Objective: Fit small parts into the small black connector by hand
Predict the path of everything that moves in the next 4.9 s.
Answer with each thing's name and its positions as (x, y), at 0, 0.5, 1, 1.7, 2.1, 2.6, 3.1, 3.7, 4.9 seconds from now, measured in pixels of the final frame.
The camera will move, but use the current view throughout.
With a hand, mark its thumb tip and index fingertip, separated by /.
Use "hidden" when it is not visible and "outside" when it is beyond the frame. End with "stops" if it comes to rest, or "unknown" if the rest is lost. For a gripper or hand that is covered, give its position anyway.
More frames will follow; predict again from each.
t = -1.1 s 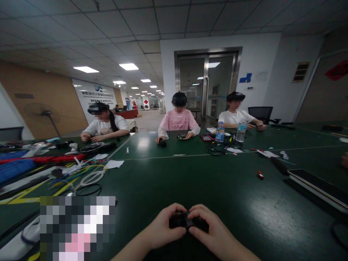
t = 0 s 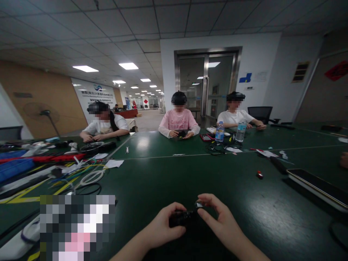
tiny dark metallic insert: (199, 205) (207, 196) (211, 193) (212, 192) (212, 192) (207, 196) (195, 210) (189, 218) (188, 217)
right hand: (200, 209)/(196, 199) (207, 200)/(205, 189) (211, 196)/(208, 187) (214, 194)/(211, 185) (213, 194)/(212, 185) (208, 200)/(205, 192) (196, 215)/(192, 208) (193, 230)/(184, 212) (194, 225)/(187, 213)

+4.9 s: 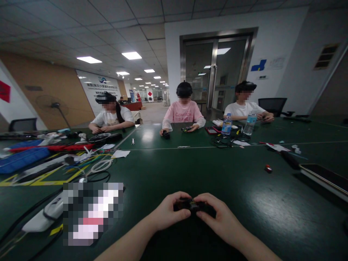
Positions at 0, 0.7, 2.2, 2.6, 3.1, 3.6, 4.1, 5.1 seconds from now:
left hand: (191, 214)/(193, 200) (189, 216)/(192, 201) (190, 213)/(193, 203) (189, 213)/(192, 202) (189, 214)/(191, 197) (189, 209)/(191, 198) (189, 211)/(191, 198) (190, 218)/(189, 193)

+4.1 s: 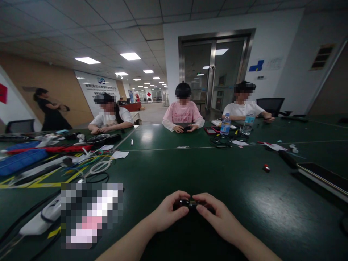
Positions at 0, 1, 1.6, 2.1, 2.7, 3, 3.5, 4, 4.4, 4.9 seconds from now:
tiny dark metallic insert: (193, 204) (195, 206) (194, 208) (195, 208) (194, 207) (195, 206) (204, 197) (214, 187) (220, 185) (224, 183)
left hand: (188, 211)/(190, 198) (189, 219)/(188, 193) (191, 222)/(192, 200) (190, 220)/(191, 202) (190, 219)/(191, 202) stops
right hand: (196, 207)/(191, 200) (198, 212)/(193, 205) (198, 217)/(192, 208) (197, 217)/(191, 207) (197, 214)/(192, 206) (198, 211)/(193, 205) (204, 199)/(200, 194) (213, 190)/(210, 183) (218, 187)/(214, 181) (223, 185)/(219, 180)

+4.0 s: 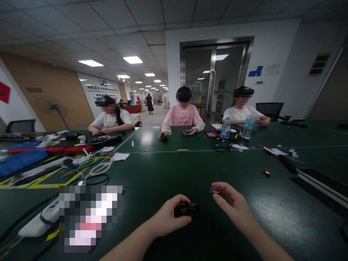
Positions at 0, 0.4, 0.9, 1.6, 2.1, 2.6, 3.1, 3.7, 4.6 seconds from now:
tiny dark metallic insert: (214, 191) (220, 189) (224, 187) (223, 187) (219, 187) (216, 189) (211, 192) (206, 198) (194, 211)
right hand: (213, 194)/(210, 186) (218, 191)/(215, 185) (223, 189)/(220, 184) (221, 189)/(220, 181) (217, 191)/(217, 185) (214, 193)/(214, 187) (211, 196)/(210, 190) (206, 202)/(205, 196) (197, 220)/(192, 212)

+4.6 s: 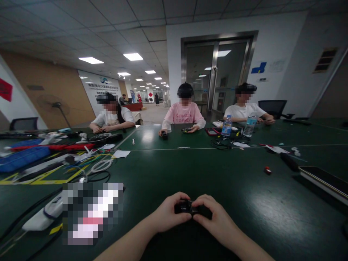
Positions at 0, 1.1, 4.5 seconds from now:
tiny dark metallic insert: (194, 208) (191, 199) (189, 201)
left hand: (190, 218)/(191, 202) (187, 211)/(188, 197) (179, 216)/(180, 194)
right hand: (197, 216)/(192, 209) (197, 213)/(193, 191) (227, 195)/(224, 189)

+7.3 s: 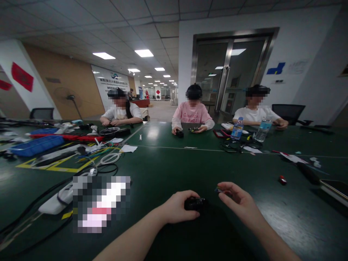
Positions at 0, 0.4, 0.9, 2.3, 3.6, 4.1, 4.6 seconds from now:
tiny dark metallic insert: (219, 191) (223, 187) (226, 187) (202, 207) (201, 206) stops
left hand: (198, 218)/(201, 201) (198, 218)/(201, 199) (198, 218)/(202, 200) (199, 219)/(202, 203) (197, 216)/(198, 196) (197, 213)/(197, 198) (197, 213)/(194, 199)
right hand: (218, 193)/(216, 187) (223, 189)/(219, 184) (226, 188)/(222, 183) (205, 212)/(200, 208) (208, 214)/(201, 200) (206, 211)/(201, 198) (206, 211)/(201, 197)

